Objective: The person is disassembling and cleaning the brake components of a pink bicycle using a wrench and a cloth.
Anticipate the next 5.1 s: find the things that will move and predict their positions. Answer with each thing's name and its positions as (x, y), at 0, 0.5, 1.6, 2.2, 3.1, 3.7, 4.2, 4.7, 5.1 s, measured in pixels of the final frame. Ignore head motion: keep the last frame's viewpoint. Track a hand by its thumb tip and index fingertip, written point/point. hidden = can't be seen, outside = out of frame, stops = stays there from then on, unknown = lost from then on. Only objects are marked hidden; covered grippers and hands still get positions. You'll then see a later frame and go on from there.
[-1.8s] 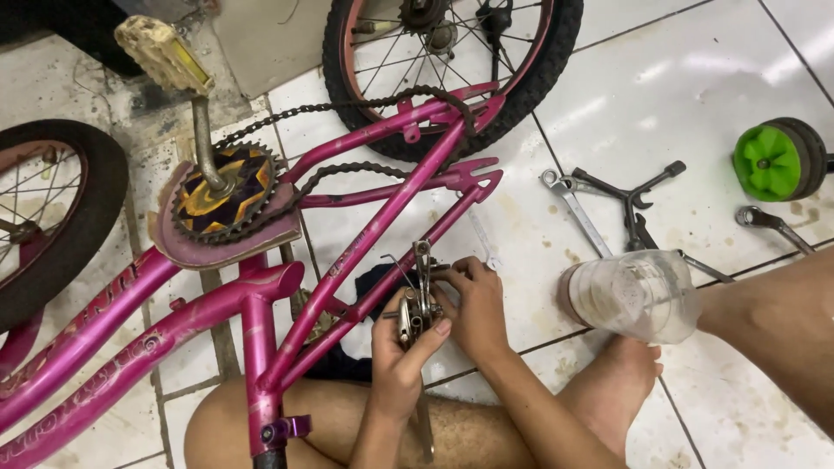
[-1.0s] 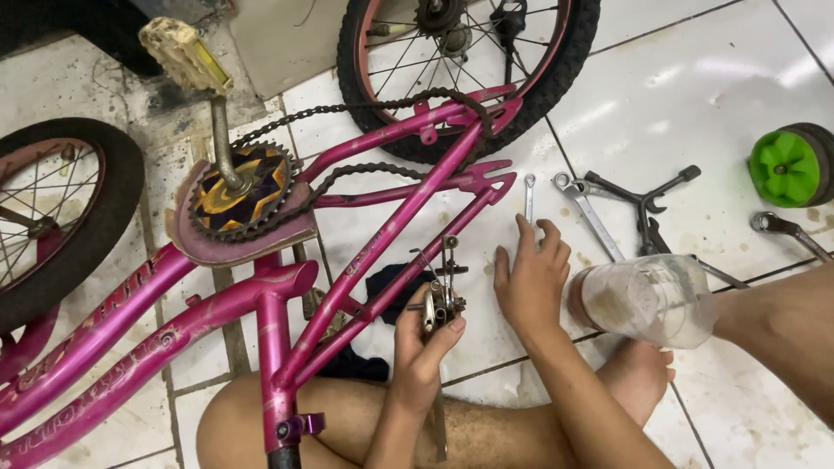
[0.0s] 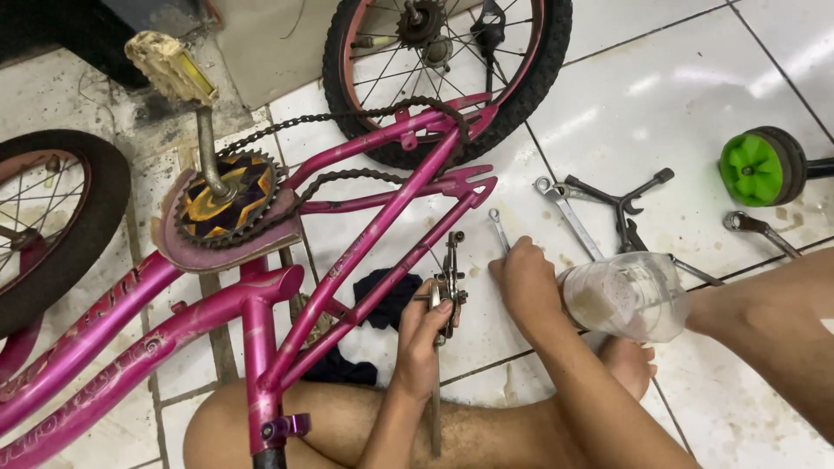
small silver combination wrench: (503, 240) (504, 234) (503, 276) (503, 235) (519, 250) (536, 244) (529, 251) (518, 252) (508, 254)
metal brake caliper with long-handled tool: (447, 290) (448, 288) (438, 286) (442, 284) (440, 280) (473, 289) (476, 294) stops
left hand: (445, 306)/(459, 304) (462, 314)/(465, 296) (447, 310)/(455, 292) (442, 307)/(440, 278) (451, 304)/(454, 276) (479, 312)/(484, 300) (481, 316)/(488, 307) (480, 315)/(487, 308) (483, 317)/(488, 316)
right hand: (500, 265)/(518, 263) (494, 239)/(485, 250) (505, 299)/(507, 296) (509, 237)/(491, 236) (539, 218)/(519, 248) (558, 210)/(534, 214) (552, 214)/(529, 225) (546, 217)/(518, 229) (523, 227)/(496, 233)

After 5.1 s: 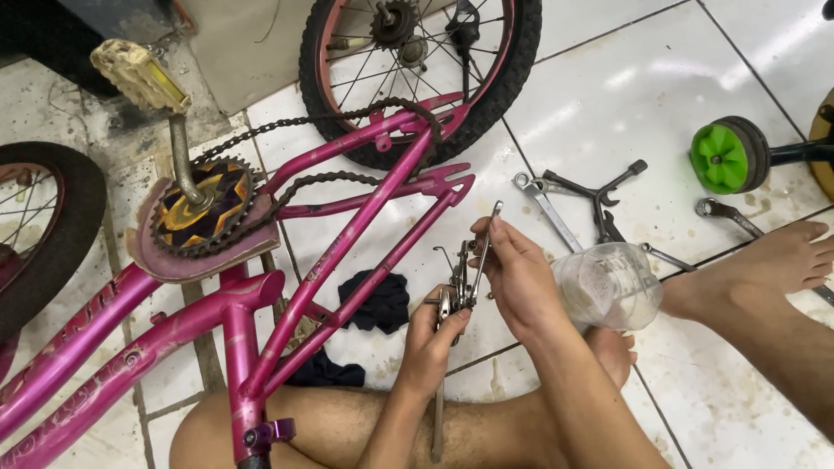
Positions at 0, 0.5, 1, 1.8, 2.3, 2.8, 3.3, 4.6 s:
small silver combination wrench: (485, 250) (477, 246) (474, 252) (469, 245) (476, 269) (468, 274) (467, 272) (473, 269)
left hand: (463, 314)/(468, 313) (460, 313)/(466, 309) (459, 312)/(468, 310) (455, 314)/(463, 307) (465, 326)/(470, 305) (467, 327)/(469, 298) (467, 328)/(468, 298) (463, 334)/(468, 300)
right hand: (499, 223)/(473, 230) (478, 232)/(467, 232) (469, 254)/(466, 252) (465, 241)/(462, 244) (463, 196)/(449, 205) (436, 188)/(444, 197) (444, 180)/(431, 188) (471, 192)/(457, 200)

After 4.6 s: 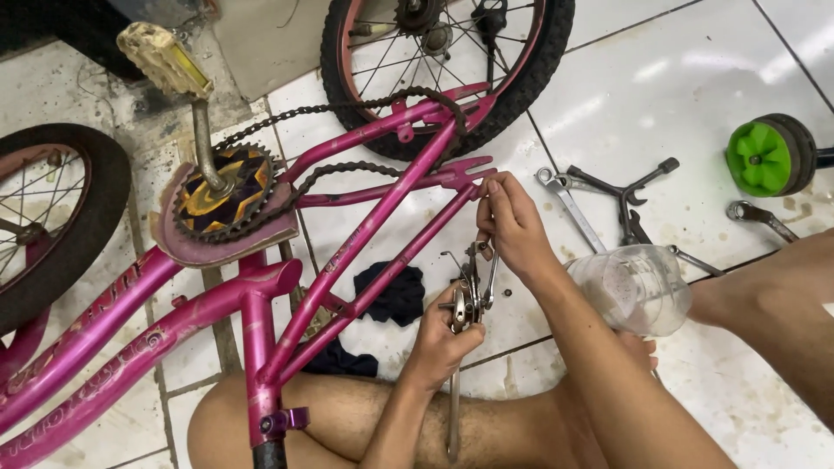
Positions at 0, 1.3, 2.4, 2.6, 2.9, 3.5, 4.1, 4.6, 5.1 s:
small silver combination wrench: (493, 264) (489, 268) (495, 276) (504, 274) (500, 270) (502, 268) (503, 266) (509, 234) (514, 236)
metal brake caliper with long-handled tool: (467, 298) (465, 299) (473, 301) (481, 300) (481, 300) (473, 301) (484, 301) (485, 305) (479, 312)
left hand: (479, 330)/(485, 296) (480, 339)/(483, 301) (486, 330)/(491, 301) (497, 325)/(500, 309) (493, 325)/(500, 314) (484, 320)/(493, 301) (501, 325)/(506, 313) stops
right hand: (493, 185)/(478, 194) (483, 208)/(469, 214) (498, 202)/(483, 235) (522, 199)/(496, 225) (525, 198)/(508, 221) (468, 234)/(500, 243) (464, 217)/(479, 246) (489, 193)/(489, 239) (495, 199)/(496, 237)

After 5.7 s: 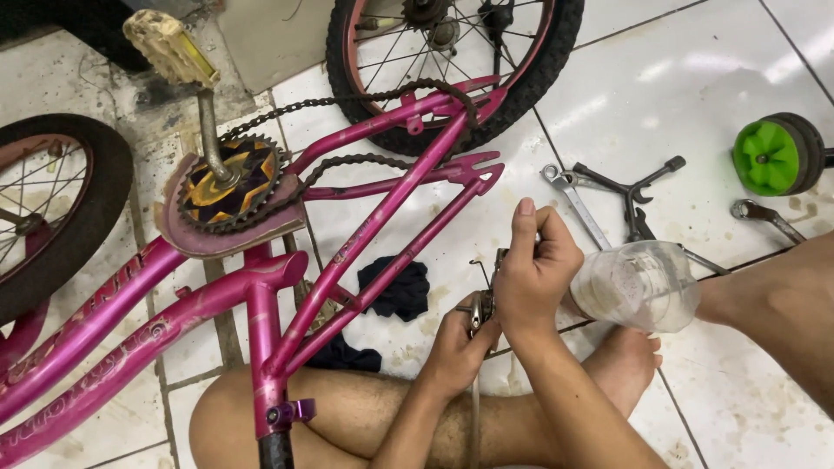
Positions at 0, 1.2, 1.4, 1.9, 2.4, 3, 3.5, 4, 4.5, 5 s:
small silver combination wrench: (533, 248) (499, 278) (510, 271) (519, 266) (506, 276) (491, 292) (504, 299) (517, 306) (521, 314) (509, 311)
metal brake caliper with long-handled tool: (483, 304) (463, 293) (475, 293) (475, 298) (477, 294) (471, 294) (470, 297) (474, 303) stops
left hand: (500, 322)/(505, 318) (478, 293)/(487, 308) (492, 311)/(493, 314) (512, 318)/(494, 315) (495, 310)/(493, 311) (489, 298)/(492, 311) (490, 305)/(489, 317) (515, 346)/(497, 300) (503, 318)/(498, 313) (502, 317)/(496, 316)
right hand: (527, 208)/(519, 250) (528, 191)/(526, 246) (559, 182)/(544, 234) (548, 175)/(540, 215) (518, 182)/(514, 222) (497, 230)/(502, 276) (508, 323)/(491, 356) (552, 287)/(514, 311) (545, 307)/(514, 302) (527, 291)/(515, 330)

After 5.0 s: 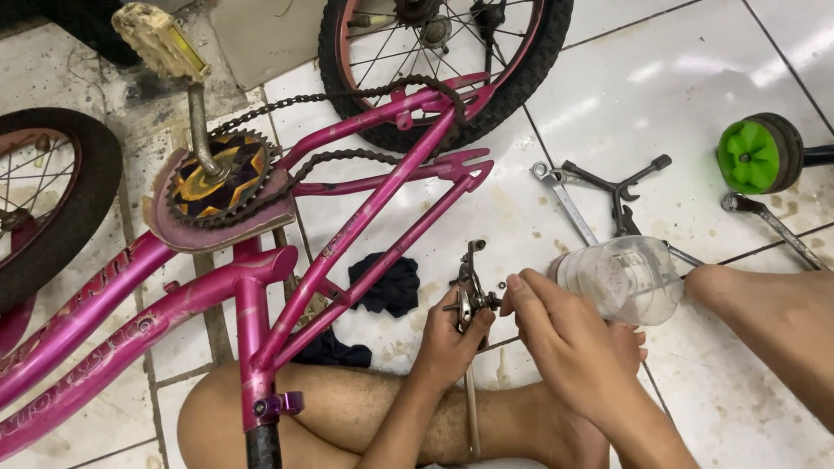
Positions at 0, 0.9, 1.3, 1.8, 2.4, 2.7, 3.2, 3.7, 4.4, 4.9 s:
small silver combination wrench: (500, 304) (500, 309) (490, 323) (488, 329) (484, 339) (488, 343) (488, 348) (495, 343) (499, 351) (498, 328)
metal brake caliper with long-handled tool: (468, 296) (463, 293) (458, 295) (457, 295) (461, 306) (467, 310) (465, 317) (469, 311) (480, 308) (470, 295)
left hand: (493, 310)/(488, 310) (484, 300)/(485, 311) (477, 301)/(476, 313) (476, 303)/(475, 312) (481, 319)/(460, 297) (482, 335)/(457, 306) (485, 366)/(474, 338) (489, 356)/(481, 343) (498, 340)/(491, 326) (486, 328)/(489, 330)
right hand: (518, 283)/(506, 322) (518, 304)/(506, 335) (499, 345)/(490, 361) (498, 367)/(481, 385) (478, 375)/(472, 384) (479, 389)/(476, 388) (481, 400)/(483, 410) (485, 382)/(484, 395) (492, 361)/(495, 319) (496, 346)/(490, 301)

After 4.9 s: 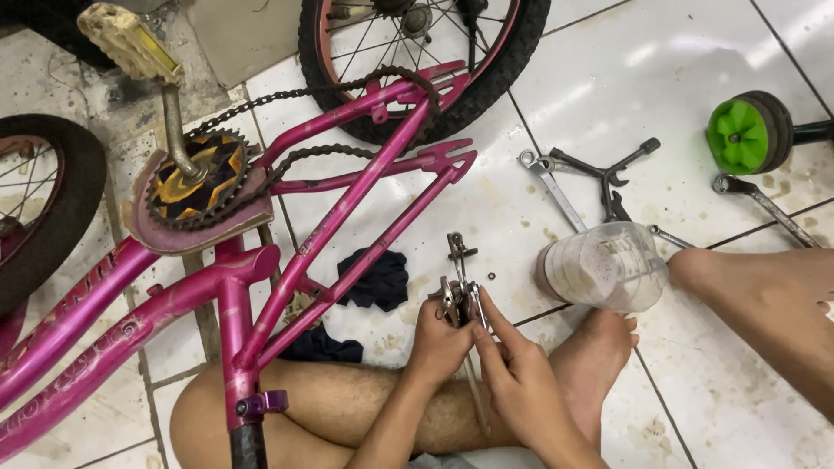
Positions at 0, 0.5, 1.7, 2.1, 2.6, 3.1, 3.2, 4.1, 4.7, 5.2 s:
small silver combination wrench: (483, 323) (478, 323) (478, 326) (479, 327) (486, 308) (474, 290) (472, 291) (486, 267) (482, 249) (470, 254)
metal brake caliper with long-handled tool: (456, 290) (453, 296) (451, 302) (444, 301) (436, 307) (428, 313) (433, 312) (441, 303) stops
left hand: (474, 323)/(476, 325) (473, 330)/(473, 328) (476, 332)/(480, 336) (465, 339)/(469, 336) (461, 351)/(460, 345) (451, 359)/(451, 349) (455, 352)/(457, 346) (455, 332)/(455, 340) (455, 322)/(453, 333) (457, 324)/(453, 338)
right hand: (481, 342)/(475, 297) (473, 342)/(473, 296) (492, 333)/(483, 304) (498, 318)/(494, 318) (515, 260)/(503, 282) (506, 223)/(492, 246) (506, 220)/(490, 248) (502, 249)/(495, 237) (480, 224)/(487, 198) (470, 221)/(470, 204)

